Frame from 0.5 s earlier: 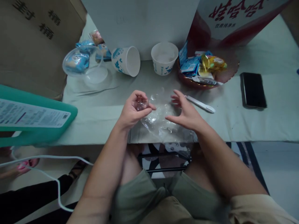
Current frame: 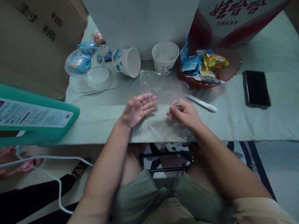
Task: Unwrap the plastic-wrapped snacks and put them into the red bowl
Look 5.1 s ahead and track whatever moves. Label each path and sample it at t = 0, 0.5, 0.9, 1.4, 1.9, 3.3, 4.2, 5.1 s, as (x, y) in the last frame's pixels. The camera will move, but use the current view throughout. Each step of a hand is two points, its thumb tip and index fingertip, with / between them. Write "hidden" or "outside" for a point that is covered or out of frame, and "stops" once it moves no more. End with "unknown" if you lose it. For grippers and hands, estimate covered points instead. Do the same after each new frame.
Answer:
clear plastic wrap sheet: (164, 109) (166, 106) (161, 114) (164, 111) (170, 106) (168, 99) hidden hidden
left hand: (143, 97)/(152, 98) (153, 104)/(153, 105) (147, 95)/(147, 109) (160, 108)/(149, 93) (161, 107)/(159, 106) (163, 94)/(161, 93) (166, 56)/(165, 54) (94, 75)/(88, 76)
right hand: (166, 108)/(170, 110) (178, 104)/(173, 105) (186, 101)/(180, 99) (176, 111)/(178, 92) unknown

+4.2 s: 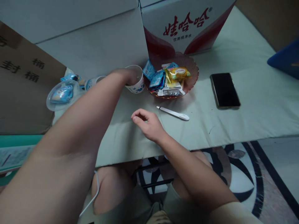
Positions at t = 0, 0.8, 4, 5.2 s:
pink snack packet: (71, 76) (71, 76) (147, 120) (146, 126)
left hand: (137, 76)/(134, 75) (65, 113)/(60, 114) (119, 112)/(116, 116) (147, 134)/(146, 118)
right hand: (131, 118)/(131, 121) (130, 128)/(132, 129) (139, 126)/(145, 119) (155, 123)/(158, 103)

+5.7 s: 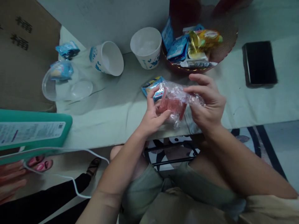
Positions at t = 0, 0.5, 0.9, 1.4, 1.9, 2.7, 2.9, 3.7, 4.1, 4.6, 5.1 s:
clear plastic wrap sheet: (178, 96) (166, 98) (166, 103) (165, 123) (165, 123) (166, 124) (165, 124) (168, 125) (169, 124) (174, 125) (175, 124)
pink snack packet: (172, 105) (165, 103) (161, 108) (163, 124) (164, 124) (164, 125) (163, 125) (166, 125) (167, 125) (167, 127) (165, 125)
white utility knife: (189, 90) (189, 90) (188, 92) (187, 130) (184, 107) (176, 111) (182, 107) (178, 110) (183, 106) (196, 96) (213, 78)
left hand: (174, 112)/(160, 86) (171, 118)/(160, 89) (162, 116)/(163, 97) (162, 133)/(172, 118) (164, 131)/(171, 115) (164, 137)/(173, 115) (163, 138)/(172, 114) (161, 135)/(169, 119) (159, 136)/(169, 119) (157, 139)/(166, 125) (161, 147)/(167, 125)
right hand: (184, 95)/(179, 90) (188, 101)/(176, 100) (195, 96)/(192, 94) (183, 108)/(182, 109) (192, 95)/(198, 98) (176, 99)/(181, 103) (184, 93)/(188, 97) (177, 100)/(181, 101) (184, 96)/(188, 95) (200, 83)/(202, 82) (210, 87)/(209, 71)

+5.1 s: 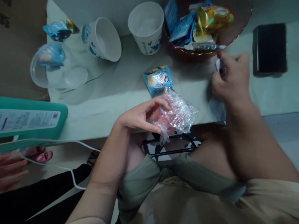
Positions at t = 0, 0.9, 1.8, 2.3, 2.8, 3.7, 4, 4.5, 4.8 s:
clear plastic wrap sheet: (177, 112) hidden (172, 99) (167, 106) (166, 106) (122, 85) (118, 85) (128, 79) (140, 83)
pink snack packet: (166, 113) hidden (170, 103) (166, 101) (164, 98) (172, 98) (173, 91) (195, 79) (242, 2)
white utility knife: (218, 65) (223, 77) stops
right hand: (214, 76)/(214, 57) (175, 94)/(170, 75) (182, 106)/(176, 95) (171, 109)/(168, 95) (167, 109)/(167, 97) (173, 95)/(168, 94) (180, 88)/(172, 87) (199, 67)/(204, 55) (223, 4)/outside

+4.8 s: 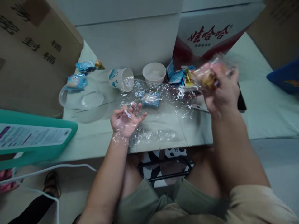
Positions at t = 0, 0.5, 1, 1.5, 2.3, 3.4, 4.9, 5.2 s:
clear plastic wrap sheet: (152, 112) (160, 114) (157, 129) (162, 122) (166, 119) (161, 143) (161, 122) (160, 124)
pink snack packet: (211, 74) (192, 74) stops
left hand: (125, 107)/(126, 117) (136, 108)/(134, 115) unknown
right hand: (201, 79)/(196, 72) (174, 136)/(167, 124) (178, 152)/(166, 141) (189, 115)/(191, 117) (190, 110)/(193, 105) (161, 141)/(163, 137) (159, 125)/(165, 124) (169, 126)/(171, 122)

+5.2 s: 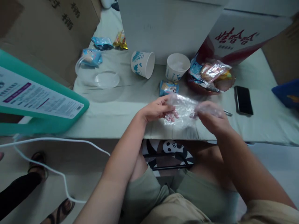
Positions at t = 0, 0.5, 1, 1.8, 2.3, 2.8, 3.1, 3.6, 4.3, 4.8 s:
clear plastic wrap sheet: (185, 111) (181, 96) (178, 58) stops
plastic-wrapped blue snack packet: (169, 88) (169, 88) (169, 88) (169, 88) (170, 91) (173, 92) (176, 106) (171, 108) (186, 110) (187, 112)
white utility knife: (227, 113) (227, 113) (227, 113) (227, 113) (227, 113) (227, 113) (214, 105) (214, 105) (214, 103) (206, 102)
left hand: (178, 110)/(180, 105) (176, 99)/(174, 83) (166, 88)/(162, 81) (162, 87)/(161, 86) (165, 102)/(169, 88) (176, 97)/(173, 91) (175, 99)/(170, 100) (173, 109)/(163, 93) (188, 118)/(185, 108) (185, 119)/(187, 107)
right hand: (200, 111)/(195, 110) (187, 102)/(189, 98) (184, 53)/(181, 43) (174, 69)/(173, 70) (173, 106)/(169, 96) (204, 109)/(201, 104) (211, 110)/(213, 103) (212, 104)/(212, 98) (218, 99)/(215, 99) (207, 98)/(208, 99)

